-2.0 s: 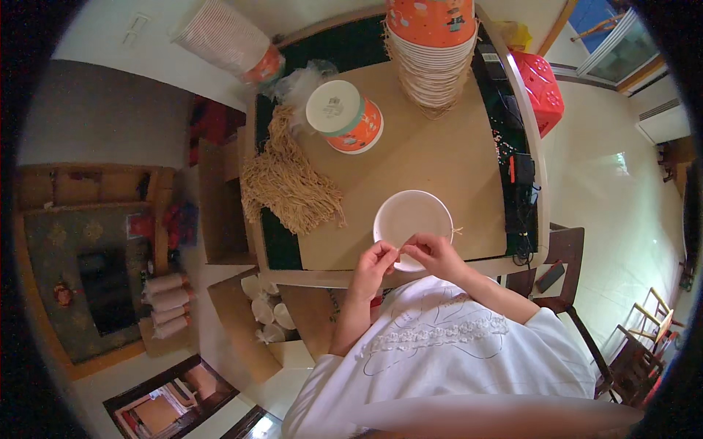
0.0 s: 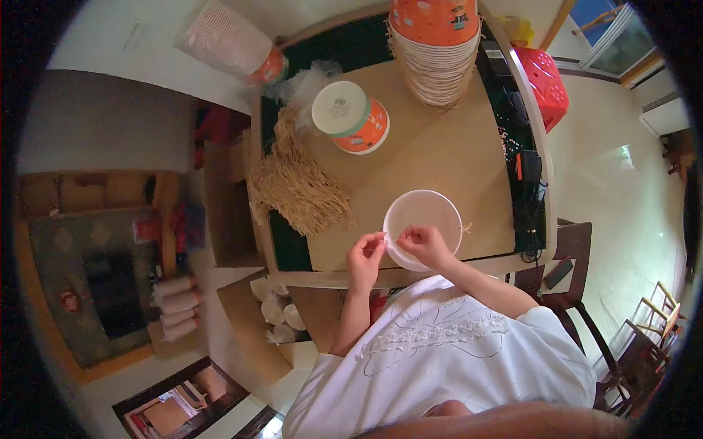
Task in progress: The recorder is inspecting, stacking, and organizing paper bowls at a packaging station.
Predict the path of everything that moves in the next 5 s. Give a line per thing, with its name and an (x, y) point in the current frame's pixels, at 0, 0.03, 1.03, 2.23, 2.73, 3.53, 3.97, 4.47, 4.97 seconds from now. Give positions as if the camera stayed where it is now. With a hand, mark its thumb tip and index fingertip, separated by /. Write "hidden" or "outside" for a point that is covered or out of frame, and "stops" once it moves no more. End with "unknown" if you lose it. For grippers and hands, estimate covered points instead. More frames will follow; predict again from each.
paper bowl with white interior: (423, 229) (422, 229) (426, 229) (440, 242) (435, 243) stops
tan twine handle: (400, 239) (399, 239) (396, 233) (425, 212) (424, 207) (425, 204) (426, 207) (425, 210) (419, 211)
left hand: (384, 242)/(384, 236) (381, 240)/(381, 233) (383, 237)/(383, 229) (419, 191)/(419, 193) (419, 188)/(416, 187) (420, 210)/(419, 209) (421, 207)/(422, 202) (418, 205)/(423, 201) (414, 203)/(417, 204)
right hand: (401, 242)/(404, 243) (400, 241)/(403, 241) (394, 232)/(399, 231) (429, 205)/(428, 199) (427, 196)/(426, 197) (426, 191)/(428, 191) (428, 192)/(428, 192) (426, 201)/(427, 201) (423, 203)/(424, 201)

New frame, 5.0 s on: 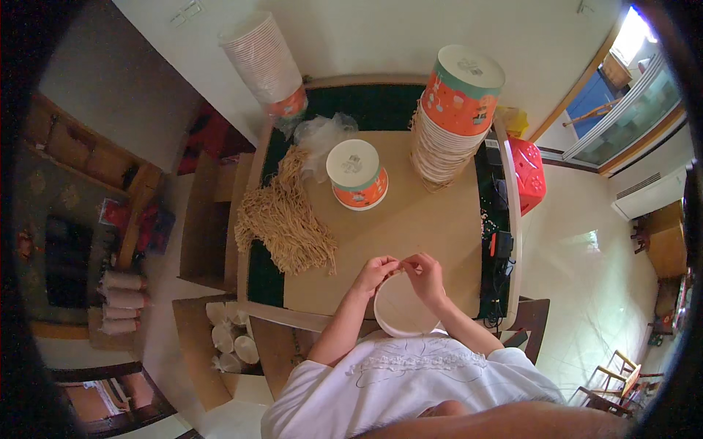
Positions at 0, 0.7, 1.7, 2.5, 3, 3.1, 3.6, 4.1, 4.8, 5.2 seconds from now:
tan twine handle: (401, 271) (397, 271) (395, 272) (393, 276) (400, 283) (402, 283) (407, 291) (407, 291) stops

